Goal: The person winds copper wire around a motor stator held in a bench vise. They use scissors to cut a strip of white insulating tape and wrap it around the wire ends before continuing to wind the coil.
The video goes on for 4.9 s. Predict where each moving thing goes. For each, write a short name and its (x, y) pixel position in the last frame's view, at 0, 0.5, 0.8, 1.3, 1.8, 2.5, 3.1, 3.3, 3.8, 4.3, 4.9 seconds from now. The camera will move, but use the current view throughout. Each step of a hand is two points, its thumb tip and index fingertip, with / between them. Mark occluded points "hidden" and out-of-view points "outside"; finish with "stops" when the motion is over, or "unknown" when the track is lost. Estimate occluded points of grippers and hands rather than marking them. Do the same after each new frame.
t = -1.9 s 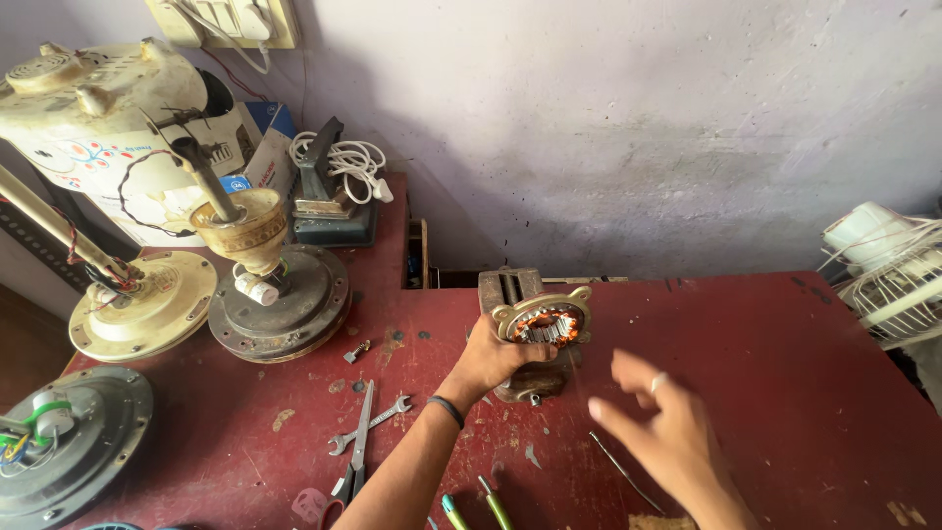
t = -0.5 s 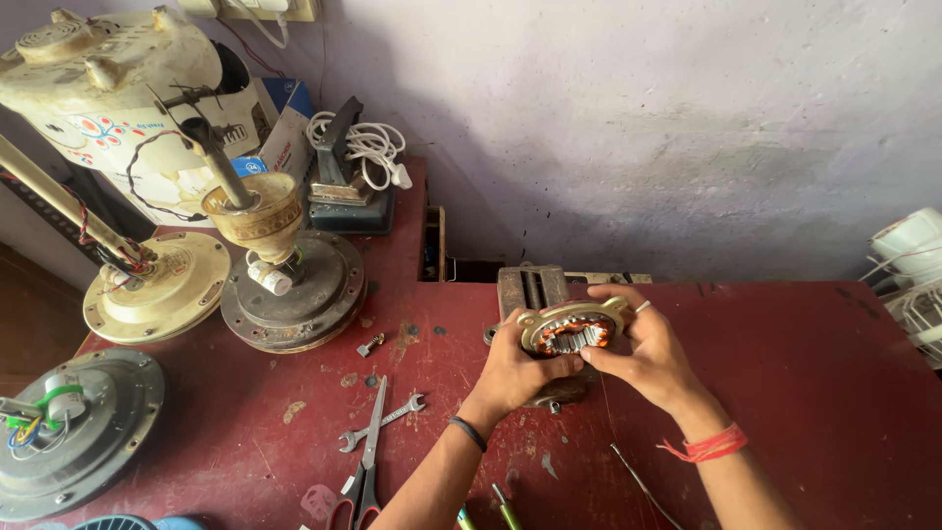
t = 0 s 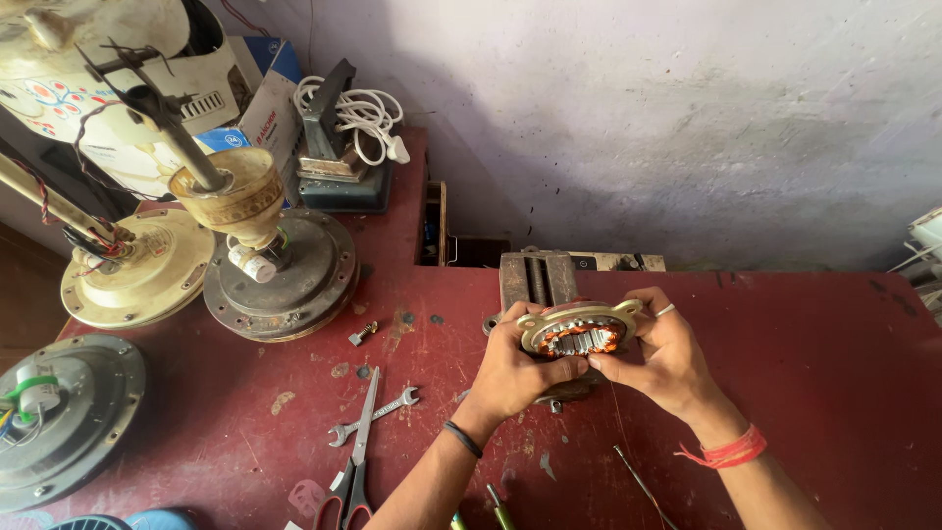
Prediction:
motor stator with copper coils: (578, 333) (589, 354) (598, 365) stops
red and black scissors: (356, 459) (356, 459) (356, 459) (356, 459) (356, 459) (356, 459) (356, 459) (356, 459) (356, 475) (493, 474) (525, 465)
long white insulating strip: hidden outside outside outside outside outside (285, 467) (288, 473) (281, 484) (343, 446) (437, 431)
left hand: (588, 371)/(577, 335) (584, 390)/(566, 327) (438, 458)/(398, 397) outside/(285, 517) outside/(315, 491) (318, 516)/(313, 478) (307, 468)/(280, 426) (314, 459)/(277, 394) (297, 507)/(298, 416) (368, 437)/(363, 452) (432, 412)/(449, 423)
right hand: (598, 361)/(618, 309) (601, 384)/(618, 310) (678, 460)/(701, 426) (704, 527)/(716, 524) (737, 467)/(745, 469) (687, 489)/(699, 484) outside outside/(414, 512) outside/(394, 527) outside/(514, 498) (539, 527)/(528, 478)

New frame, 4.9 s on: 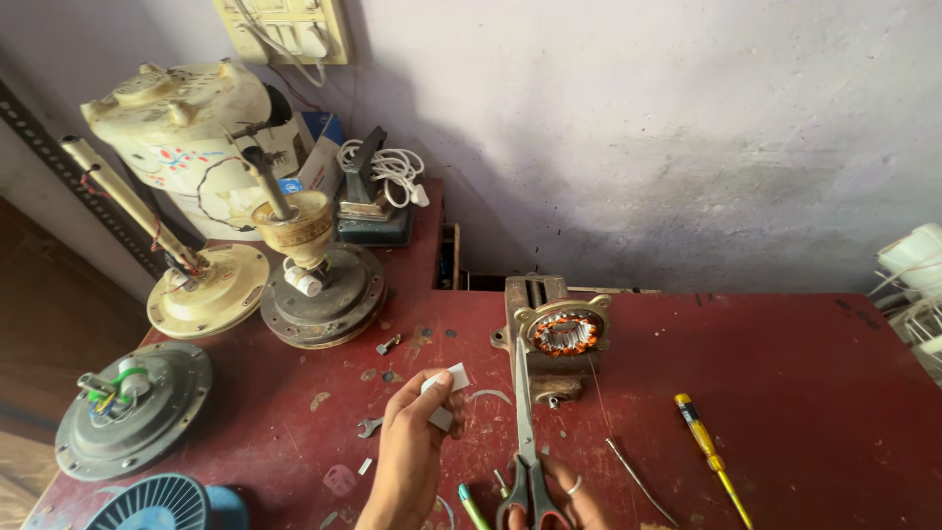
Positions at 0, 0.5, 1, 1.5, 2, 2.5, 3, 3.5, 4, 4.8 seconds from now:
red and black scissors: (527, 456) (538, 446) (531, 464) (533, 462) (531, 473) (528, 483) (561, 474) (557, 488) (539, 483) (543, 511)
long white insulating strip: (445, 383) (458, 379) (492, 390) (497, 405) (492, 417) (495, 425) (437, 434) (414, 451) stops
small white insulation piece: hidden hidden hidden hidden hidden hidden (480, 449) (486, 446) (504, 451) (539, 462)
left hand: (442, 376)/(455, 385) (461, 371)/(471, 400) (495, 386)/(499, 396) (514, 404)/(514, 425) (514, 412)/(519, 429) (509, 425)/(511, 444) (452, 440)/(454, 424) (485, 455)/(490, 439) (470, 448)/(478, 433) (532, 468)/(541, 450)
right hand: (535, 500)/(527, 460) (546, 473)/(532, 444) (529, 512)/(521, 461) (533, 514)/(520, 466) (527, 518)/(517, 471) (520, 517)/(514, 474) (568, 510)/(574, 470) (578, 518)/(593, 475) (549, 524)/(572, 489) (556, 456)/(550, 465)

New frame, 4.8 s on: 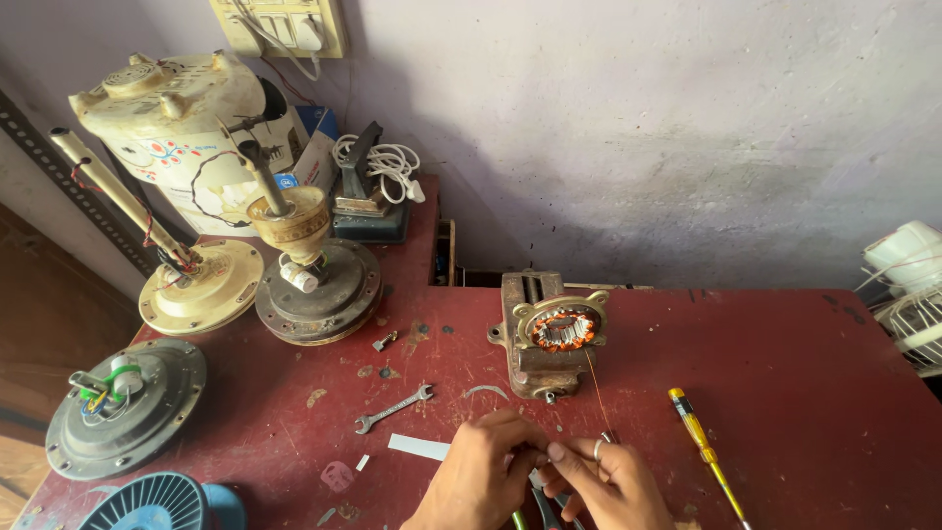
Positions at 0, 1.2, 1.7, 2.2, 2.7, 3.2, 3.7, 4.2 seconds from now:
small white insulation piece: (539, 455) (551, 390) (550, 380) (549, 385) (550, 386) (542, 383) (544, 395) (545, 408)
left hand: (532, 460)/(541, 443) (548, 396)/(555, 373) (546, 384)/(541, 342) (538, 388)/(550, 356) (541, 388)/(542, 361) (530, 384)/(517, 365) (534, 406)/(537, 392) (534, 420)/(540, 416)
right hand: (554, 450)/(548, 459) (562, 404)/(559, 390) (560, 397)/(558, 373) (559, 392)/(552, 374) (561, 393)/(558, 381) (555, 387)/(548, 374) (554, 407)/(547, 401) (553, 417)/(547, 411)

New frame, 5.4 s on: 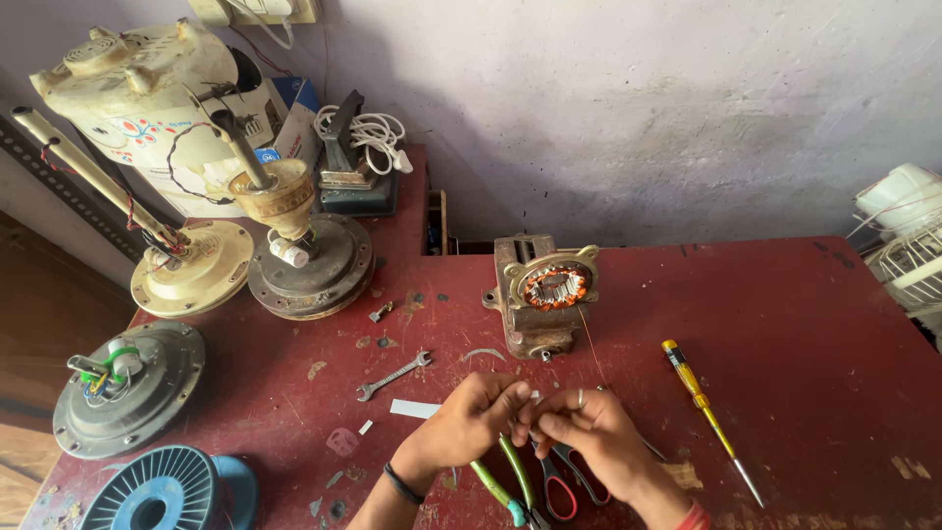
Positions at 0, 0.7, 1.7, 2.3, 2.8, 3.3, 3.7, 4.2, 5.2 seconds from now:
red and black scissors: (556, 462) (556, 462) (539, 433) (540, 433) (545, 443) stops
long white insulating strip: (415, 409) (415, 409) (451, 417) (438, 431) stops
small white insulation piece: (365, 427) (365, 427) (365, 427) (361, 427) (475, 375) (525, 370) (532, 369) (537, 384) (536, 357)
left hand: (532, 383)/(529, 423) (536, 400)/(530, 431) (446, 437)/(455, 417) (373, 424)/(374, 419) (461, 371)/(468, 372) (518, 372)/(524, 363) (527, 371)/(530, 369) (533, 381)/(532, 385) (534, 353)/(529, 365)
right hand: (545, 415)/(534, 422) (547, 411)/(535, 415) (548, 443)/(550, 409) (535, 458)/(537, 430) (515, 411)/(518, 385) (532, 378)/(533, 368) (539, 378)/(539, 367) (542, 392)/(541, 388) (544, 368)/(540, 361)

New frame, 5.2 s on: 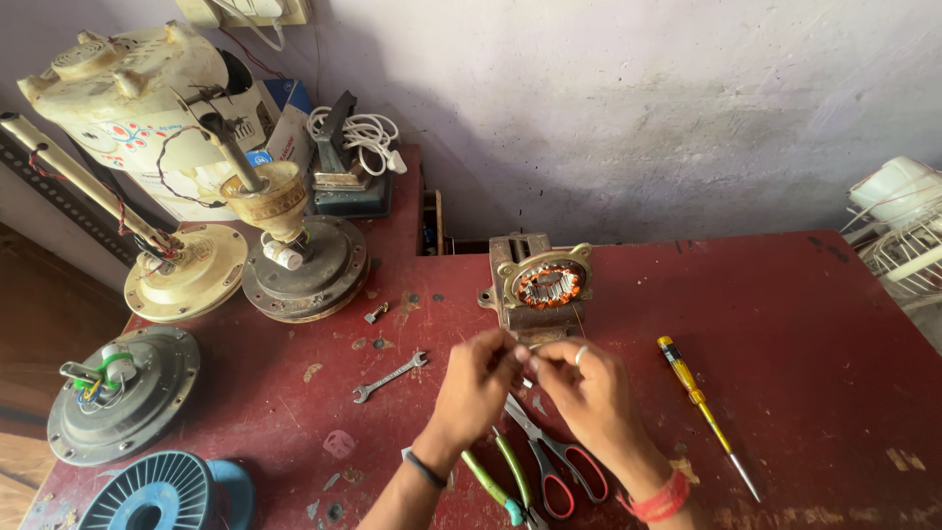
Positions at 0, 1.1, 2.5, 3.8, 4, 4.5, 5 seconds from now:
small white insulation piece: (527, 352) (466, 360) (533, 392) (540, 369) (540, 380) (537, 389) (543, 389)
left hand: (526, 348)/(522, 360) (472, 357)/(471, 376) (530, 395)/(529, 395) (536, 382)/(531, 381) (535, 391)/(527, 394) (536, 398)/(525, 405) (537, 398)/(536, 395)
right hand: (537, 362)/(533, 356) (572, 368)/(569, 367) (542, 400)/(538, 395) (546, 378)/(542, 367) (548, 387)/(543, 385) (542, 396)/(541, 396) (554, 393)/(554, 389)

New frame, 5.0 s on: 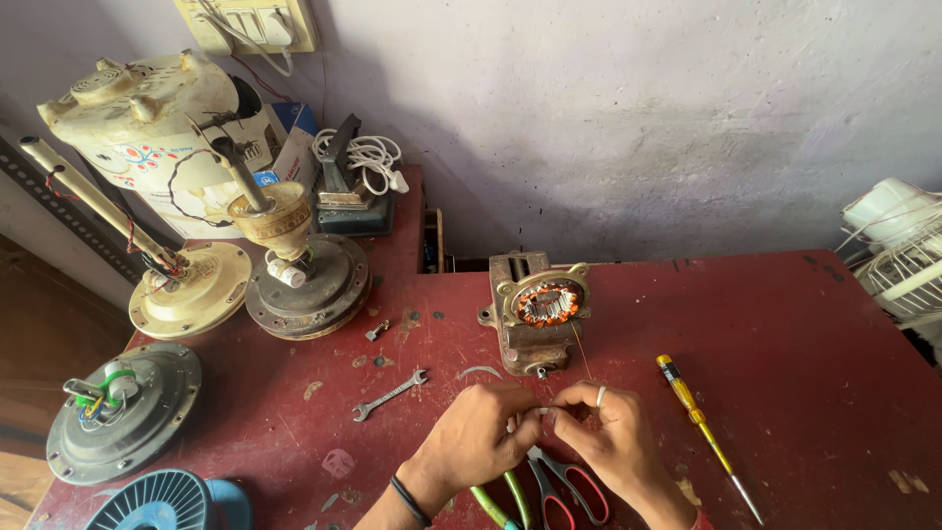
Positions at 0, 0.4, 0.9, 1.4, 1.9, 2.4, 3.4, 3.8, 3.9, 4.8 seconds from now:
small white insulation piece: (542, 411) (548, 421) (518, 417) (507, 402) stops
thin copper wire end: (583, 356) (583, 356) (583, 356) (577, 351) (578, 335) (576, 335) (568, 388) (567, 348) (562, 350) (548, 303)
left hand: (536, 420)/(535, 417) (544, 437)/(532, 432) (509, 422)/(506, 427) (507, 408)/(502, 406) (518, 355)/(479, 320) (561, 329)/(519, 257) (568, 320)/(550, 297) (565, 319)/(549, 299) (564, 319)/(549, 299) (550, 321)/(544, 298)
right hand: (553, 415)/(553, 411) (554, 429)/(553, 433) (543, 423)/(537, 419) (579, 385)/(583, 371) (573, 347)/(586, 329) (573, 352)/(579, 344) (580, 451)/(586, 448) (553, 392)/(574, 356) (553, 379)/(563, 360) (553, 306)/(562, 304)

